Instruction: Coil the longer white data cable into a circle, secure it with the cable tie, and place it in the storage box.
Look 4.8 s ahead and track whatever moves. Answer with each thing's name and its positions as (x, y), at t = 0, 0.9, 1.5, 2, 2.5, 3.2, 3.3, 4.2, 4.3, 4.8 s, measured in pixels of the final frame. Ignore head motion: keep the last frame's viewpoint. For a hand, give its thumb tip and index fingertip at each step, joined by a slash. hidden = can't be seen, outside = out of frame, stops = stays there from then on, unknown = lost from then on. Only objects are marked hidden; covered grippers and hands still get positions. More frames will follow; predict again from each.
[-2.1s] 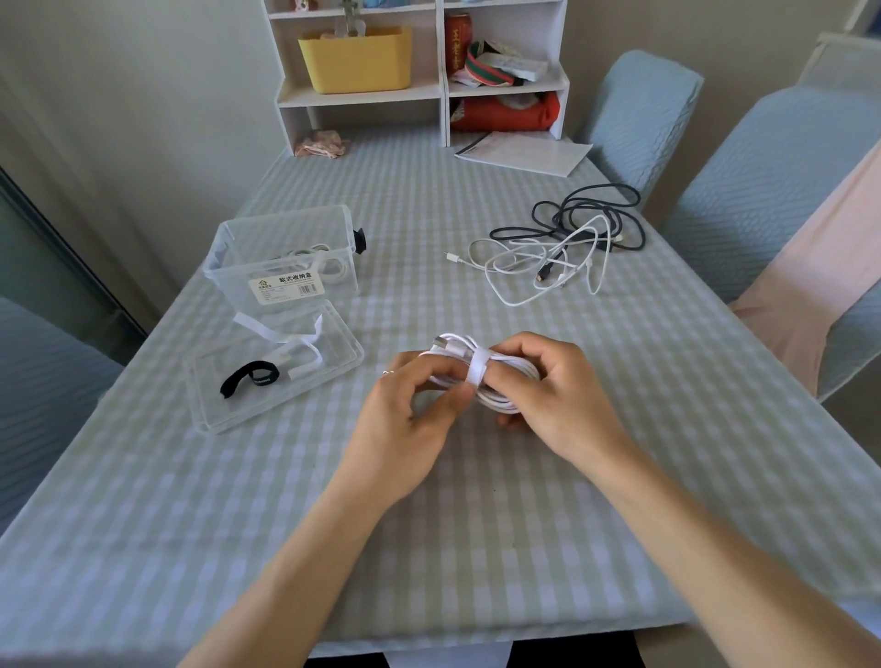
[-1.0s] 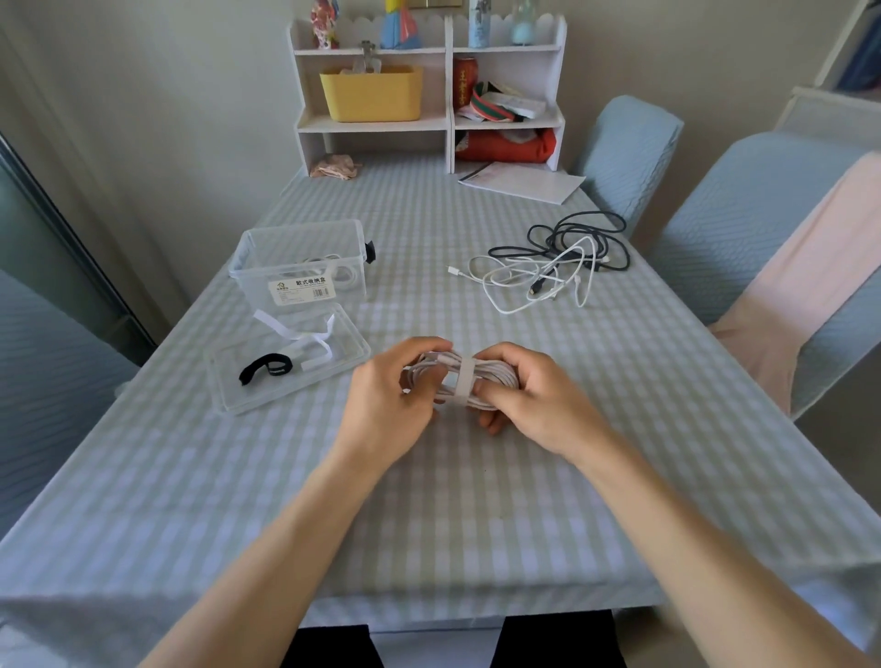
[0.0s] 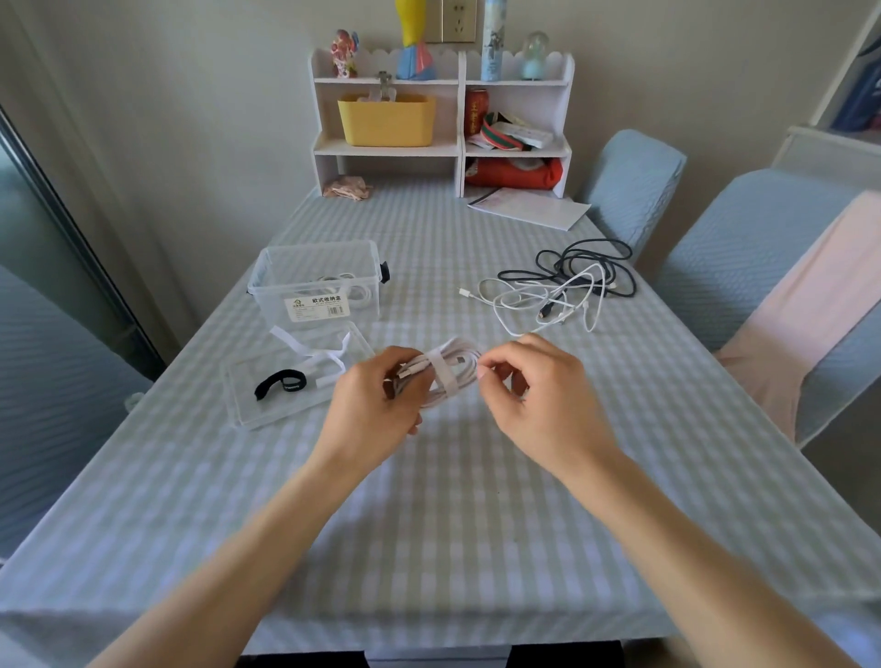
long white cable coil with white tie: (440, 370) (422, 374) (423, 397) (419, 387) (417, 370) (412, 371) (410, 372) (413, 366) stops
left hand: (420, 371)/(430, 370) (408, 370)/(421, 355) (427, 414)/(430, 388) (413, 410)/(408, 349) (412, 378)/(412, 350) (409, 370)/(413, 367) (407, 371)/(407, 368) (410, 374)/(414, 369) (410, 376)/(414, 370) (405, 365)/(413, 366)
right hand: (481, 365)/(477, 368) (431, 382)/(429, 384) (425, 420)/(428, 398) (420, 398)/(431, 386) (410, 372)/(430, 373) (428, 372)/(425, 379) (428, 372)/(424, 380) (419, 370)/(415, 377) (418, 369)/(414, 377) (422, 374)/(408, 383)

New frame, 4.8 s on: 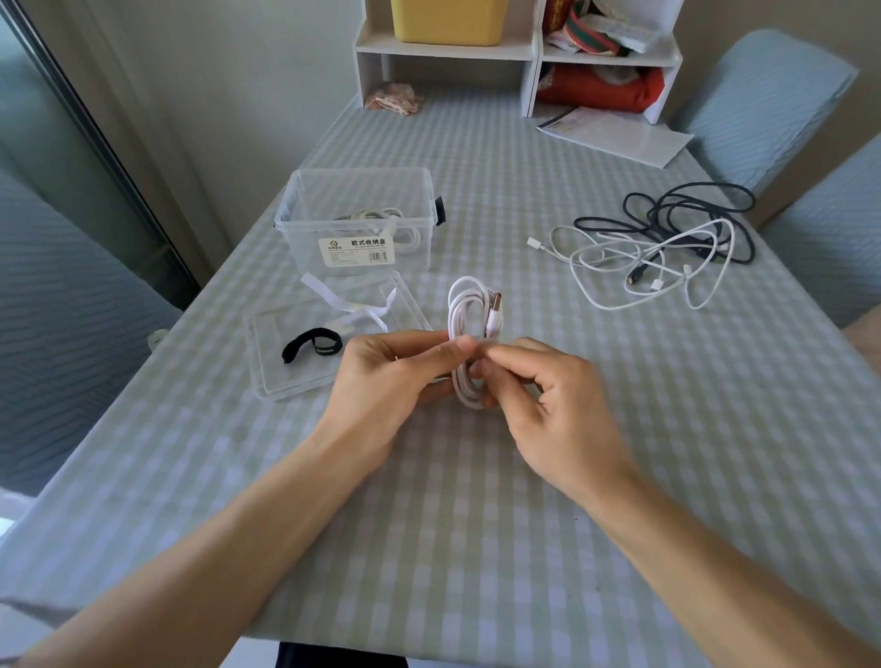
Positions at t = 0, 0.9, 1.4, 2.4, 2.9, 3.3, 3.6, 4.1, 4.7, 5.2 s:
long white cable coil with white tie: (471, 342) (479, 347) (482, 345) (489, 365) (487, 370) (491, 342) (489, 344) (486, 346) (467, 347) (365, 205)
left hand: (467, 345)/(476, 346) (466, 347)/(472, 337) (467, 344)/(475, 334) (477, 359)/(490, 346) (477, 361)/(492, 352) (496, 372)/(494, 324) (486, 368)/(496, 322) (482, 363)/(496, 330) (436, 348)/(450, 323) (324, 208)/(326, 197)
right hand: (488, 359)/(468, 367) (480, 359)/(481, 365) (479, 356)/(476, 359) (484, 372)/(487, 383) (484, 375)/(485, 387) (496, 346)/(499, 360) (496, 340)/(489, 349) (486, 350)/(487, 351) (501, 347)/(500, 361) (479, 245)/(470, 263)

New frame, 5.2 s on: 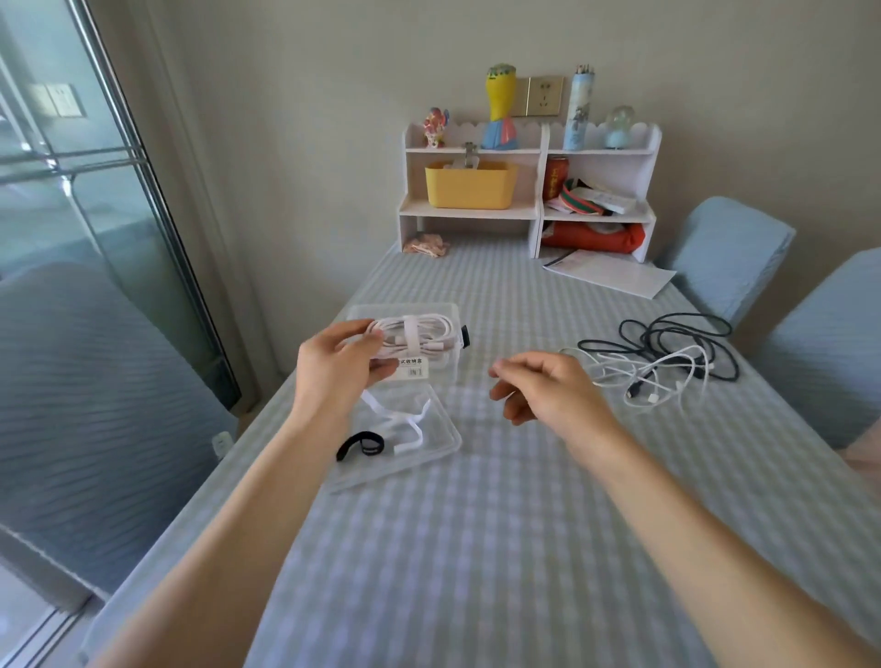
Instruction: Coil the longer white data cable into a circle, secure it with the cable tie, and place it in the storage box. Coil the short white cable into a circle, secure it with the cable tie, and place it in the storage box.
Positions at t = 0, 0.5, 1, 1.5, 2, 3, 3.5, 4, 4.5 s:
long white cable coil with white tie: (412, 335) (405, 358) stops
short white cable: (637, 369) (637, 369) (637, 369) (637, 369) (630, 368) (592, 382) (543, 401) (543, 398) (527, 387)
left hand: (382, 337)/(383, 329) (388, 327)/(389, 344) (402, 338)/(407, 343) (532, 375)/(535, 379) (541, 378)/(561, 361) (475, 396)/(485, 397) (500, 410)/(509, 412) (501, 415)/(509, 420) (479, 383)/(487, 380)
right hand: (495, 364)/(489, 378) (481, 345)/(480, 359) (482, 349)/(478, 362) (610, 398)/(607, 404) (662, 412)/(654, 390) (539, 397)/(532, 416) (548, 404)/(542, 420) (558, 405)/(542, 419) (553, 424)/(544, 406)

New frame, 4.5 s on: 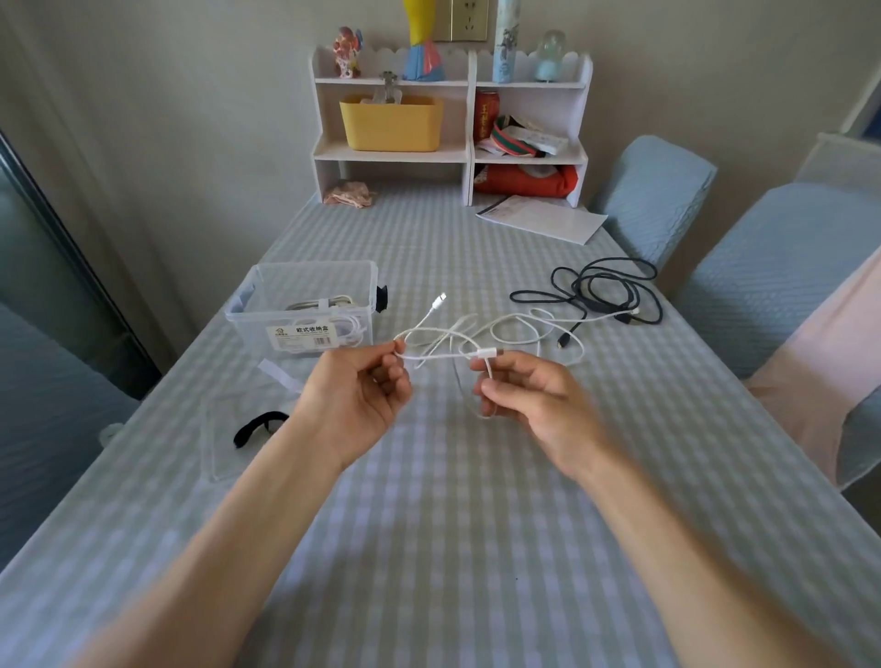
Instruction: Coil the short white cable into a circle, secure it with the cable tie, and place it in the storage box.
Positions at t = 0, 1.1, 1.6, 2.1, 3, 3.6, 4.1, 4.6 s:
short white cable: (447, 351) (454, 369) (451, 393) (445, 391) (452, 397) (453, 406) (451, 400) (446, 400)
left hand: (398, 350)/(405, 346) (444, 366)/(461, 379) (427, 359)/(452, 357) (442, 369)/(456, 404) (431, 374)/(385, 429) (434, 371)/(454, 413) (436, 366)/(439, 428) (428, 355)/(439, 397)
right hand: (479, 387)/(470, 369) (493, 367)/(476, 359) (473, 382)/(472, 402) (468, 379)/(456, 352) (478, 379)/(472, 399) (466, 384)/(480, 411) (476, 386)/(482, 392) (460, 374)/(472, 391)

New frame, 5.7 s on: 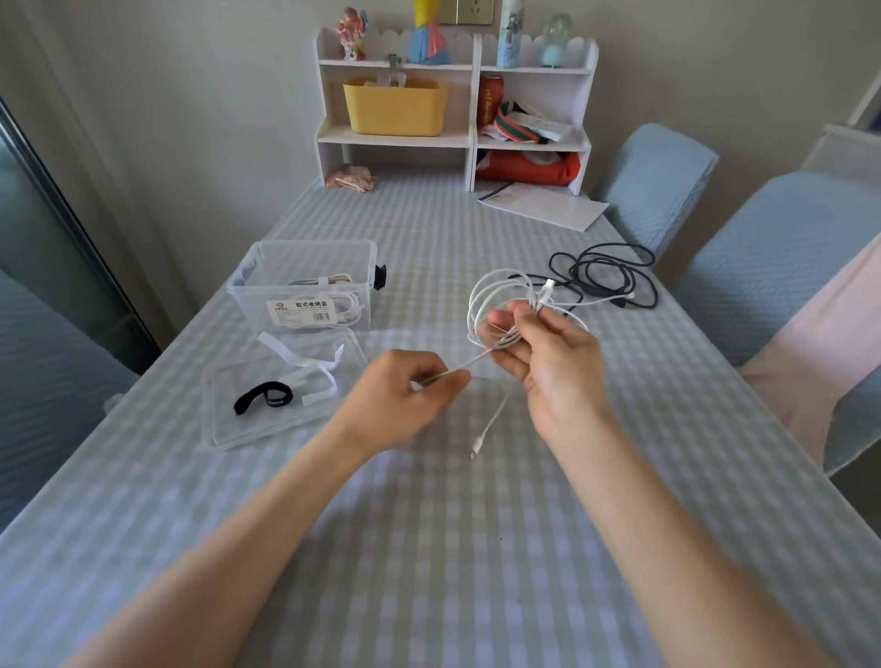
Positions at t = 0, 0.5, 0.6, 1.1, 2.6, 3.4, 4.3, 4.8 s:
short white cable: (500, 320) (492, 362) (486, 365) (455, 362) (465, 365) (418, 391) (440, 389) (440, 374)
left hand: (466, 374)/(449, 402) (418, 338)/(407, 335) (409, 335)/(392, 338) (425, 359)/(440, 326) (429, 340)/(449, 362) (417, 351)/(426, 347) (435, 363)/(423, 379) (428, 359)/(431, 392)
right hand: (511, 309)/(503, 310) (508, 342)/(504, 372) (499, 343)/(497, 375) (482, 341)/(492, 374) (492, 351)/(483, 367) (429, 385)/(444, 380) (457, 370)/(454, 386) (460, 360)/(445, 371)

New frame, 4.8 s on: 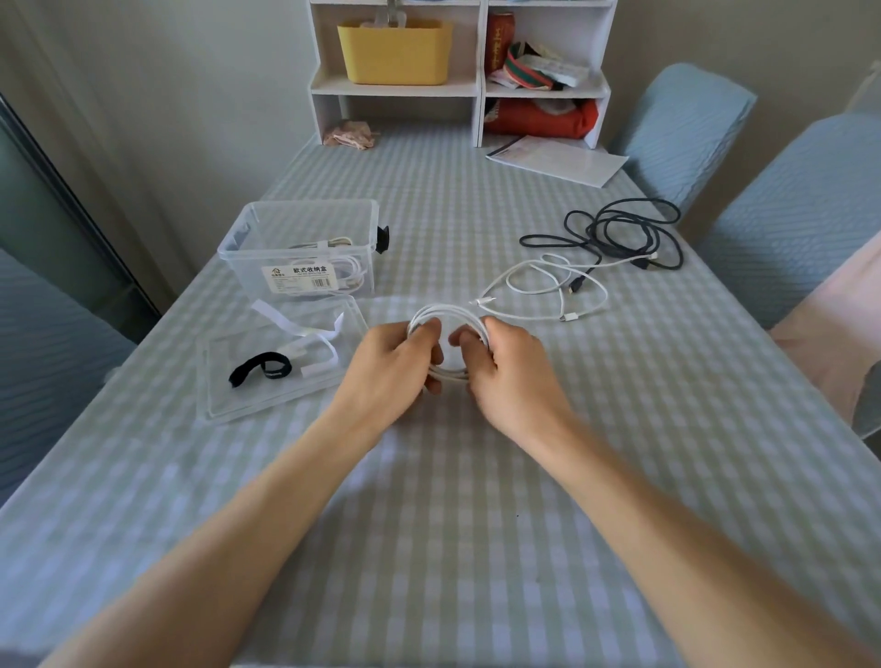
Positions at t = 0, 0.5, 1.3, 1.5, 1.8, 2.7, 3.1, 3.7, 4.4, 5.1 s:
short white cable: (449, 343) (461, 361) (442, 357) (442, 371) (444, 367) (453, 356) (450, 356) (450, 338) (418, 352) (387, 375)
left hand: (436, 326)/(440, 361) (414, 344)/(437, 347) (411, 348)/(444, 363) (418, 350)/(430, 350) (416, 344)/(438, 360) (433, 340)/(429, 329) (405, 349)/(419, 328) (437, 319)/(433, 345) (382, 342)/(405, 350) (381, 350)/(373, 363)
right hand: (470, 327)/(455, 339) (468, 354)/(479, 378) (443, 378)/(456, 336) (451, 387)/(452, 355) (444, 387)/(457, 350) (464, 345)/(473, 371) (460, 345)/(477, 362) (464, 328)/(461, 359) (431, 345)/(458, 337) (400, 374)/(407, 351)

